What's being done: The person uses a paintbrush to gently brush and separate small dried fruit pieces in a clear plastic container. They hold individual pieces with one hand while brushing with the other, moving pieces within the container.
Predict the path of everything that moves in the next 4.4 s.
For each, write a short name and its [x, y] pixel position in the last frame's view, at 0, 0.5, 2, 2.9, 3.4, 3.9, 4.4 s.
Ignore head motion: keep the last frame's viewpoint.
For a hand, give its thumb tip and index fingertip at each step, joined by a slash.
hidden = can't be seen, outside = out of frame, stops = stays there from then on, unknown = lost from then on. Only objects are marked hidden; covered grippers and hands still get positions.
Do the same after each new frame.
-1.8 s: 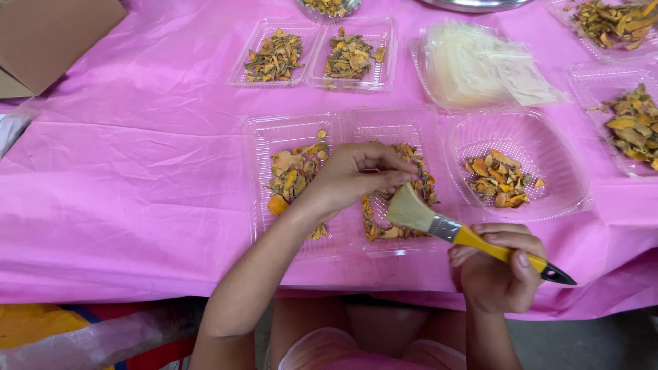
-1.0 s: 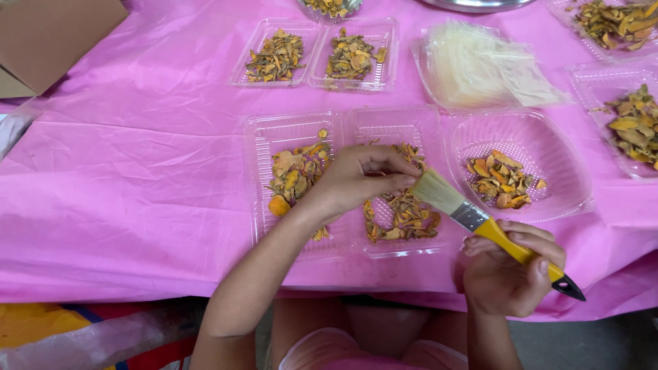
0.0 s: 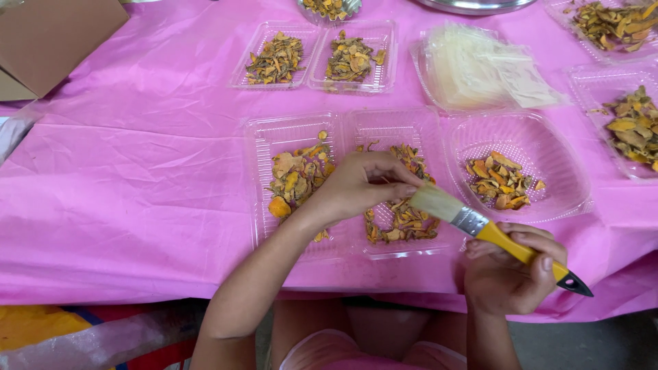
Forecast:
yellow-handled paintbrush: [497, 236] [474, 249] [491, 237] [460, 246] [476, 237] [510, 225] [503, 228]
small dried orange piece: [418, 188] [419, 187] [417, 183] [501, 167] hidden hidden hidden
left hand: [414, 191]/[420, 184] [413, 188]/[416, 184] [412, 187]/[419, 179] [499, 167]/[493, 173] [434, 181]/[431, 184] [399, 199]/[409, 198] [399, 205]/[410, 201]
right hand: [545, 263]/[524, 245] [523, 261]/[490, 249] [535, 263]/[511, 244] [498, 260]/[473, 246] [517, 257]/[497, 244] [555, 253]/[533, 233] [548, 252]/[525, 233]

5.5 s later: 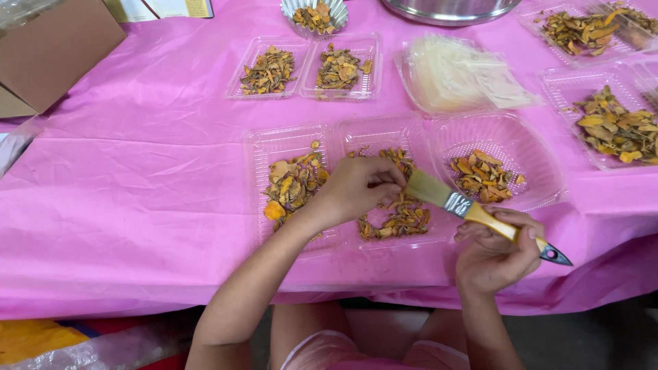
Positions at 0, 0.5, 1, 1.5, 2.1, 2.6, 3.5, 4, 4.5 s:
yellow-handled paintbrush: [483, 217] [470, 224] [474, 221] [475, 217] [481, 219] [474, 228] [468, 235] [467, 241] [465, 242]
right hand: [530, 231]/[502, 221] [512, 232]/[485, 227] [516, 234]/[490, 224] [519, 233]/[494, 221] [525, 241]/[504, 224] [517, 246]/[492, 235] [513, 252]/[488, 237] [513, 260]/[485, 245] [510, 261]/[481, 247]

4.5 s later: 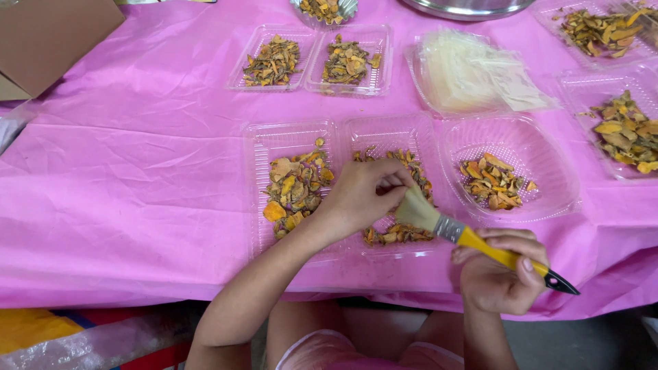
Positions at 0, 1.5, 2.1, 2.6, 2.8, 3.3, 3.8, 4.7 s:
yellow-handled paintbrush: [476, 242] [482, 243] [485, 242] [491, 242] [494, 237] [494, 237] [480, 250] [483, 252]
small dried orange piece: [408, 188] [416, 198] [420, 198] [417, 190] stops
left hand: [397, 192]/[414, 189] [411, 201]/[419, 194] [419, 203]/[418, 193] [412, 193]/[416, 186] stops
right hand: [522, 263]/[493, 248] [531, 262]/[502, 247] [534, 262]/[507, 248] [544, 267]/[514, 256] [543, 263]/[517, 248] [545, 263]/[519, 245] [537, 267]/[503, 258] [539, 268]/[505, 260]

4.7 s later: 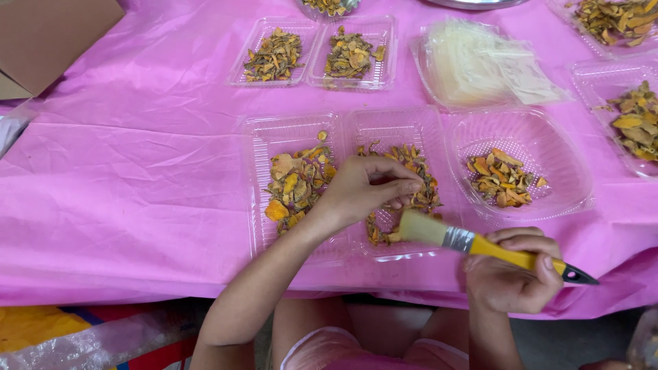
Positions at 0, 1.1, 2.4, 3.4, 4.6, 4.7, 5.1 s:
yellow-handled paintbrush: [488, 249] [491, 249] [493, 243] [475, 239] [489, 244] [490, 243] [493, 232]
small dried orange piece: [421, 185] [421, 186] [422, 184] [507, 139] hidden hidden hidden
left hand: [417, 186]/[421, 184] [418, 187]/[423, 185] [421, 186]/[421, 182] [513, 132]/[514, 138] [404, 201]/[406, 187] [402, 204]/[403, 188] [393, 203]/[395, 189]
right hand: [546, 265]/[511, 256] [547, 266]/[513, 257] [551, 262]/[517, 250] [524, 249]/[485, 241] [545, 253]/[508, 244] [546, 251]/[508, 244] [546, 240]/[515, 234]

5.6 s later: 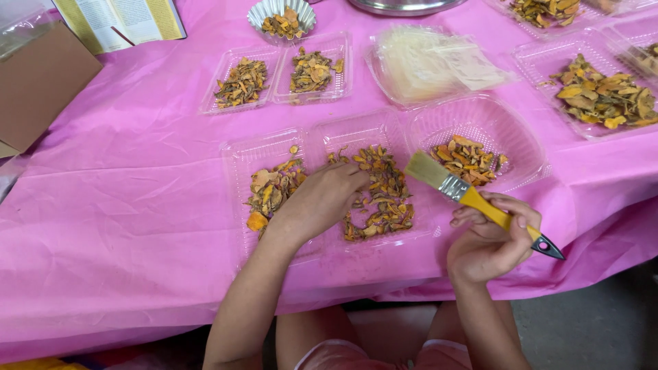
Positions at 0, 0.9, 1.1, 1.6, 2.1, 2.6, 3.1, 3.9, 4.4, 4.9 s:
yellow-handled paintbrush: [478, 202] [460, 209] [465, 211] [477, 207] [469, 208] [466, 210] [461, 211] stops
left hand: [355, 197]/[363, 188] [356, 190]/[363, 188] [379, 199]/[380, 182] [359, 187]/[371, 178] [361, 193]/[365, 182] [345, 179]/[362, 153] [340, 180]/[359, 171] [355, 180]/[351, 182] [371, 181]/[369, 179] [379, 191]/[389, 172]
right hand: [527, 218]/[503, 207] [505, 222]/[481, 218] [507, 226]/[484, 213] [519, 231]/[499, 213] [513, 228]/[490, 213] [509, 226]/[484, 212] [504, 224]/[481, 213] stops

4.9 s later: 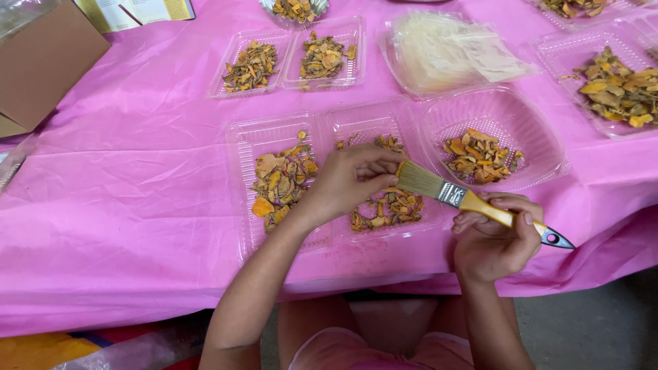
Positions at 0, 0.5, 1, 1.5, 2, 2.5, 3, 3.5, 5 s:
yellow-handled paintbrush: [478, 205] [483, 205] [475, 214] [480, 214] [471, 227] [484, 205] [485, 204] [477, 222] [488, 206]
thin dried orange piece: [400, 170] [395, 171] [398, 177] [398, 180] [400, 181] [400, 179] [400, 183] [398, 185] [400, 189]
left hand: [395, 180]/[407, 160] [393, 183]/[396, 165] [399, 192]/[401, 171] [397, 194]/[402, 174] [396, 189]/[401, 164] [393, 191]/[399, 167] [392, 196]/[399, 174] [391, 195]/[401, 172] [393, 201]/[401, 178]
right hand: [524, 217]/[499, 208] [530, 222]/[504, 210] [526, 225]/[494, 219] [529, 227]/[500, 219] [531, 227]/[491, 227] [544, 221]/[507, 209] [540, 220]/[500, 217] [536, 224]/[496, 225] [545, 217]/[508, 206]

